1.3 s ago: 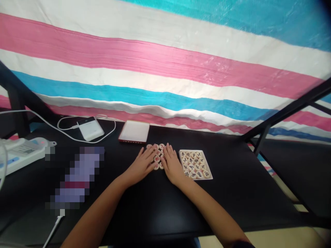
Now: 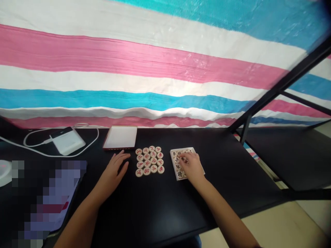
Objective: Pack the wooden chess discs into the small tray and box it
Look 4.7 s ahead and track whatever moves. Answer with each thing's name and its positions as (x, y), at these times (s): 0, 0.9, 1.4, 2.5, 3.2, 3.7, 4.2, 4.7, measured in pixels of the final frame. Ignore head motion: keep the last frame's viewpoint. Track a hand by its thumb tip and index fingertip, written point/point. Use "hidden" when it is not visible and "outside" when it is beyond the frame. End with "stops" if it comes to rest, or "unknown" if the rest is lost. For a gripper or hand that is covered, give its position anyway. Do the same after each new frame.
wooden chess disc with black character: (175, 154) (142, 188) (138, 181) stops
wooden chess disc with black character: (176, 160) (176, 160) hidden (148, 183) (147, 180) stops
wooden chess disc with black character: hidden hidden hidden hidden (170, 161) (154, 180) stops
wooden chess disc with black character: hidden hidden hidden hidden hidden hidden (181, 162) (162, 178)
left hand: (128, 164)/(131, 156) (122, 167)/(126, 163) (138, 176)/(135, 157) (123, 167)/(124, 160) (127, 168)/(127, 162) stops
right hand: (181, 157)/(179, 156) (144, 190)/(143, 187) (179, 160)/(177, 157) (148, 188)/(146, 183) (170, 164)/(171, 161) (177, 159)/(175, 156) (174, 162)/(177, 161) (149, 210)/(146, 186)

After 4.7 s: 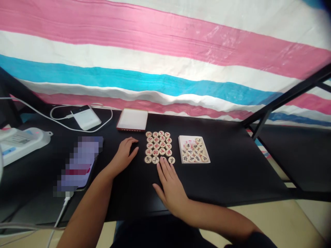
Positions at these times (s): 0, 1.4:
left hand: (138, 148)/(138, 142) (144, 143)/(142, 133)
right hand: (157, 184)/(156, 164) (190, 143)/(190, 141)

